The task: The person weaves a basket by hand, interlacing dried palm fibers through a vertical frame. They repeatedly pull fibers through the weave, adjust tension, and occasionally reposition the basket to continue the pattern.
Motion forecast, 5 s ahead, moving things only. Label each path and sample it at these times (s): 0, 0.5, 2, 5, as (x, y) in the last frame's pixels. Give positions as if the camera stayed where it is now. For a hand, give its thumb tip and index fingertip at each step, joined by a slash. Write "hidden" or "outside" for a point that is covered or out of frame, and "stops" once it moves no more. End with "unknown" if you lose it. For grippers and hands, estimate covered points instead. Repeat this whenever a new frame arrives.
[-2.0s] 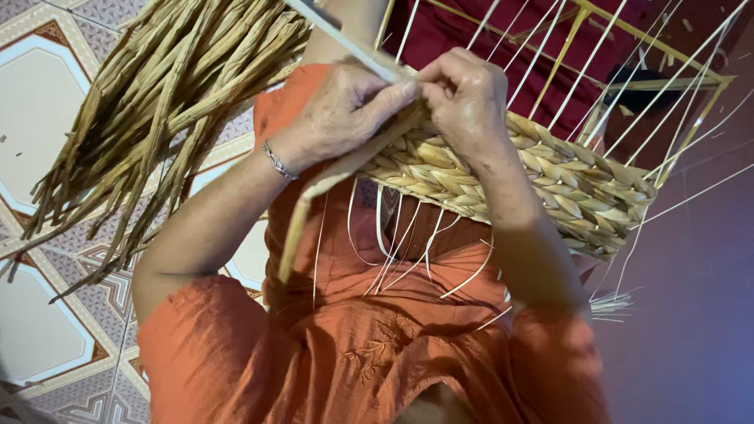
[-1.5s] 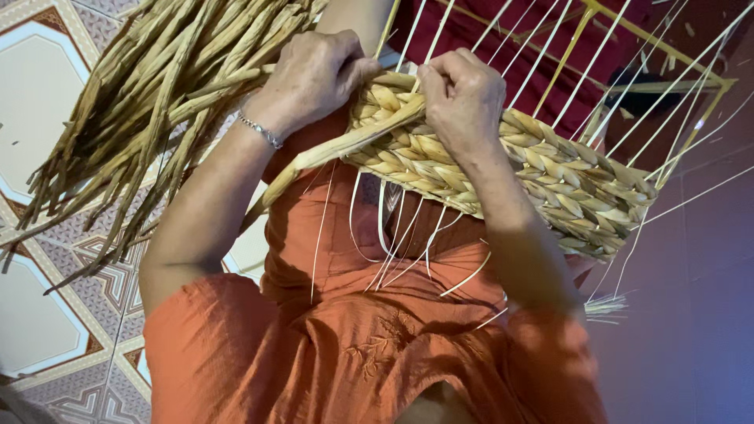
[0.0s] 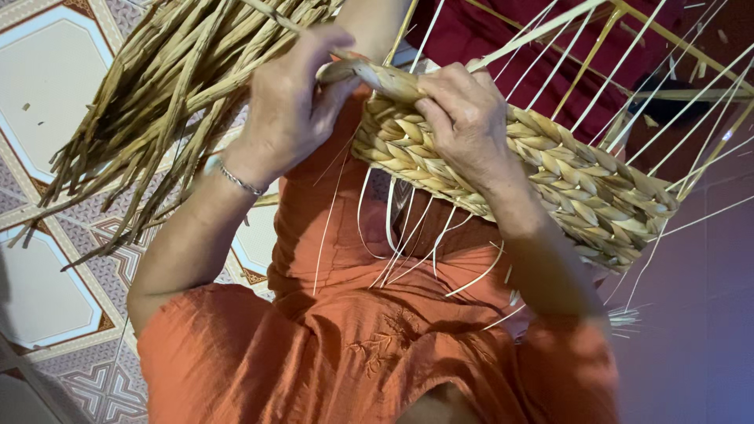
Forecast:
woven basket on wire frame: (542, 153) (543, 153) (543, 150) (512, 138)
dried palm fiber strand: (342, 73) (318, 165) (410, 112) (323, 192)
left hand: (356, 74)/(342, 49) (364, 104)/(361, 109) (416, 114)/(414, 94) (193, 33)/(191, 31)
right hand: (420, 103)/(415, 88) (420, 98)/(418, 85) (420, 97)/(414, 87) (447, 88)/(444, 79)

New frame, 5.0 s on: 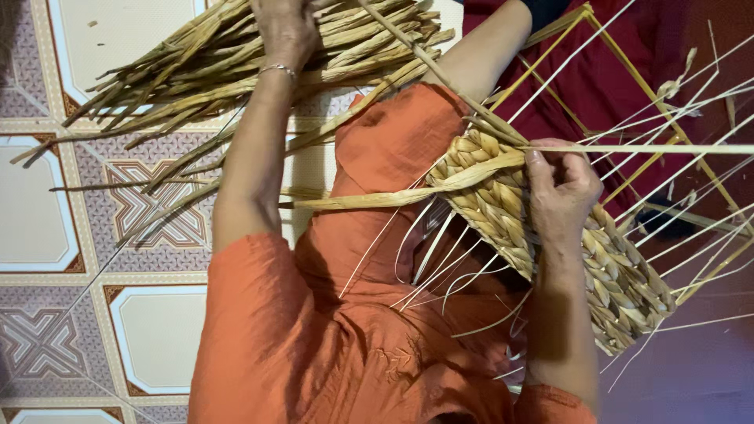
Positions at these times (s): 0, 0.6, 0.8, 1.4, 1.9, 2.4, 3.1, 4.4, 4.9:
woven basket on wire frame: (577, 218) (593, 229) (608, 230) (625, 241) (626, 242) (619, 237) (617, 238) (605, 232) (612, 234)
dried palm fiber strand: (389, 198) (388, 191) (388, 191) (428, 191) (433, 198) (460, 173) (544, 75) (414, 27) (430, 44)
flat dried palm fiber strand: hidden (407, 100) (423, 128) (394, 77) (422, 62) (415, 71) (377, 88) stops
left hand: outside (375, 96)/(380, 93) (417, 117)/(428, 93) (526, 117)/(523, 108) (537, 145)/(537, 132) (434, 188)/(437, 168) (519, 108)/(515, 100) (503, 86)/(498, 51) (442, 137)/(471, 120)
right hand: (535, 152)/(536, 144) (512, 185)/(533, 152) (527, 172)/(530, 161) (558, 157)/(560, 144) (561, 164)/(554, 165) (560, 130)/(564, 111) (553, 149)/(543, 142) (538, 118)/(573, 103) (537, 129)/(526, 119)

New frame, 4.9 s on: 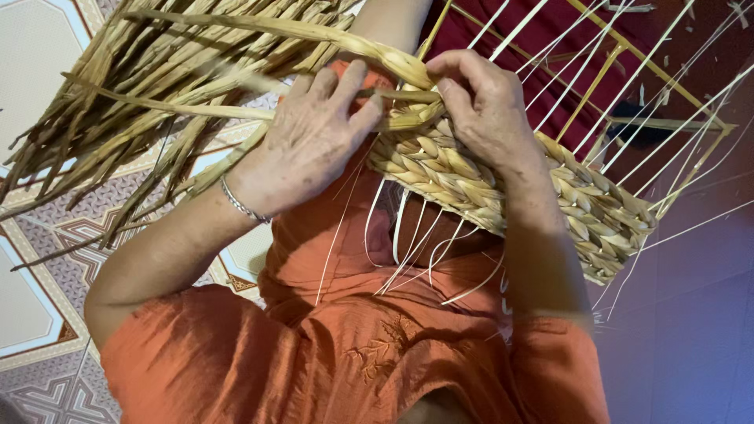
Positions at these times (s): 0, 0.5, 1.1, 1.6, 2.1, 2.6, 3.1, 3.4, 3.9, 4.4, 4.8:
woven basket on wire frame: (548, 165) (544, 165) (541, 162) (534, 160) (534, 155) (531, 156) (530, 157) (532, 156) (508, 151) (513, 156) (517, 156)
dried palm fiber strand: (295, 29) (280, 30) (368, 54) (275, 67) (274, 70) (258, 60) (258, 89) (310, 82) stops
left hand: (352, 120)/(373, 94) (427, 72)/(435, 49) (347, 63)/(345, 55) (395, 79)/(396, 72) (401, 75)/(406, 67) (405, 60)/(390, 77) (376, 46)/(366, 50) (383, 35)/(374, 10) (365, 8)/(364, 29) outside/(282, 1) outside
right hand: (446, 82)/(433, 75) (442, 65)/(446, 59) (439, 77)/(425, 62) (452, 69)/(456, 46) (412, 60)/(421, 86) (408, 71)/(408, 66) (430, 63)/(440, 97) (449, 77)/(438, 69) (636, 190)/(648, 180) (619, 219)/(647, 211) (640, 249)/(657, 240)

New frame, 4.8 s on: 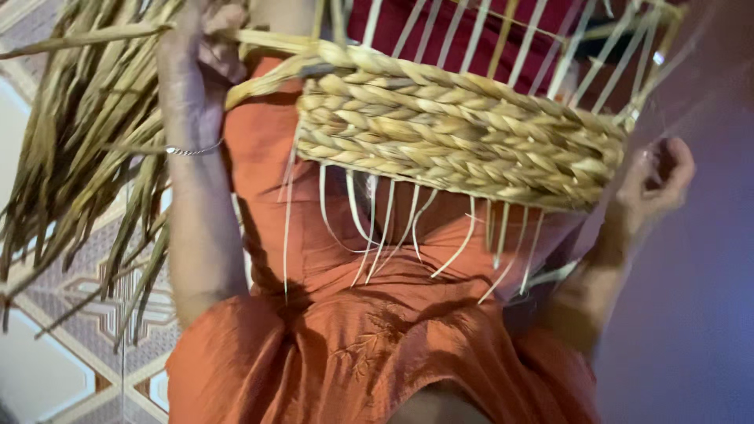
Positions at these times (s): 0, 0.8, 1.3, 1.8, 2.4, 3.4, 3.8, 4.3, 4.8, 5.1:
woven basket on wire frame: (471, 106) (447, 112) (453, 77) (451, 63) (458, 58) (465, 68) (453, 62) (451, 63) (494, 72) (494, 72)
bundle of thin pale strips: hidden hidden (554, 215) (499, 251) (489, 261) (576, 253) (538, 226) (556, 238) (627, 214) (647, 145)
left hand: (184, 8)/(204, 4) (265, 73)/(272, 84) (241, 35)/(233, 40) (250, 38)/(245, 43) (263, 42)/(257, 52) (295, 41)/(296, 55) (282, 47)/(281, 55) (280, 43)/(274, 49) (343, 29)/(352, 24) (551, 118)/(575, 107)
right hand: (643, 160)/(660, 144) (595, 151)/(585, 146) (577, 214)/(564, 214) (512, 261)/(509, 269) (470, 276)/(477, 287) (612, 236)/(601, 218) (531, 231)/(531, 227) (548, 239)/(554, 237) (628, 223)/(629, 219) (642, 176)/(643, 173)

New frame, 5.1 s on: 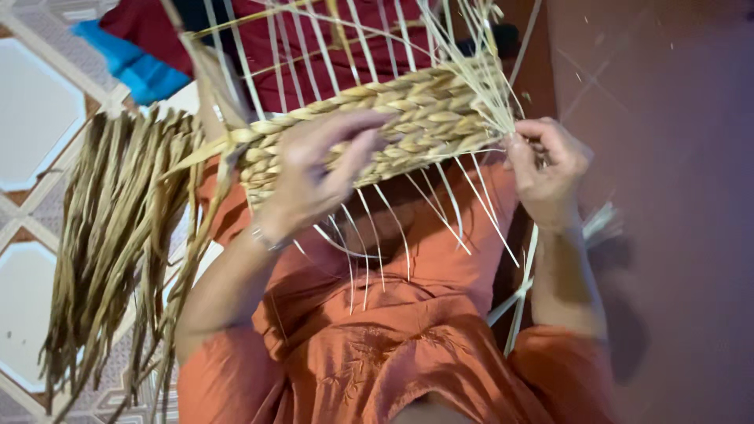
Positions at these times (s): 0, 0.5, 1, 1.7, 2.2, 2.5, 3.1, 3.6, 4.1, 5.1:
woven basket on wire frame: (377, 106) (377, 106) (377, 106) (377, 106) (377, 106) (377, 106) (377, 106) (377, 106) (395, 107) (380, 98)
bundle of thin pale strips: (501, 112) (459, 113) (470, 104) (589, 185) hidden hidden hidden hidden hidden hidden
thin pale strips pair: hidden hidden (396, 66) (379, 80) (378, 96) (364, 99) (364, 130) (348, 131) (315, 195) (274, 196)
left hand: (370, 134)/(383, 119) (397, 39)/(409, 29) (345, 42)/(363, 32) (235, 32)/(254, 31) (257, 43)/(278, 39) (261, 52)/(281, 48) (308, 60)/(328, 72) (309, 71)/(324, 78) (292, 160)/(293, 156) (263, 185)/(262, 180)
right hand: (515, 137)/(514, 134) (479, 127)/(476, 121) (481, 118)/(478, 112) (608, 209)/(599, 209) (614, 150)/(603, 132) (461, 138)/(457, 124) (368, 112)/(367, 109) (336, 106)/(336, 108) (302, 122)/(293, 120) (232, 61)/(234, 80)

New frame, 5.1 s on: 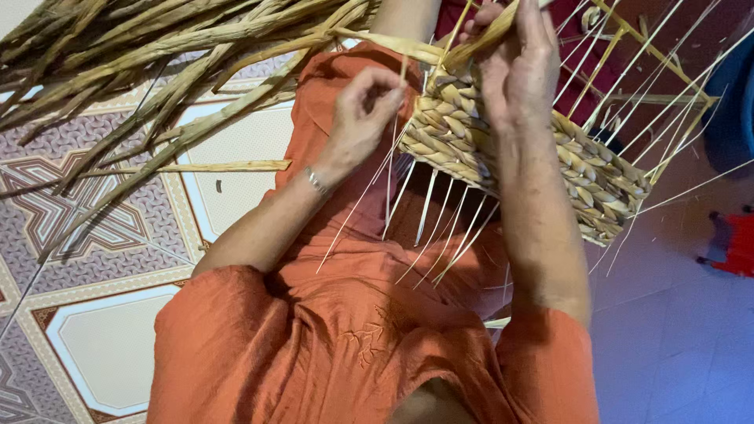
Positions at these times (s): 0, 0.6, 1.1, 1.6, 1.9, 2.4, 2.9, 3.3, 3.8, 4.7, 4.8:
woven basket on wire frame: (554, 135) (549, 126) (532, 130) (533, 137) (532, 137) (540, 139) (548, 143) (553, 144) (539, 142) (549, 148) (549, 149)
left hand: (400, 94)/(402, 88) (432, 84)/(438, 74) (431, 96)/(425, 76) (439, 38)/(435, 38) (441, 51)/(405, 33) (439, 55)/(435, 51) (459, 69)/(438, 38) (441, 67)/(444, 46) (465, 66)/(456, 54) (467, 85)/(449, 53) (469, 85)/(449, 59)
right hand: outside (403, 40)/(412, 26) outside/(481, 7) outside/(493, 24) (490, 31)/outside (492, 50)/(494, 4) (485, 49)/(490, 34) (476, 51)/(481, 51) (478, 76)/(466, 60) (504, 59)/(498, 63) (508, 50)/(499, 51)

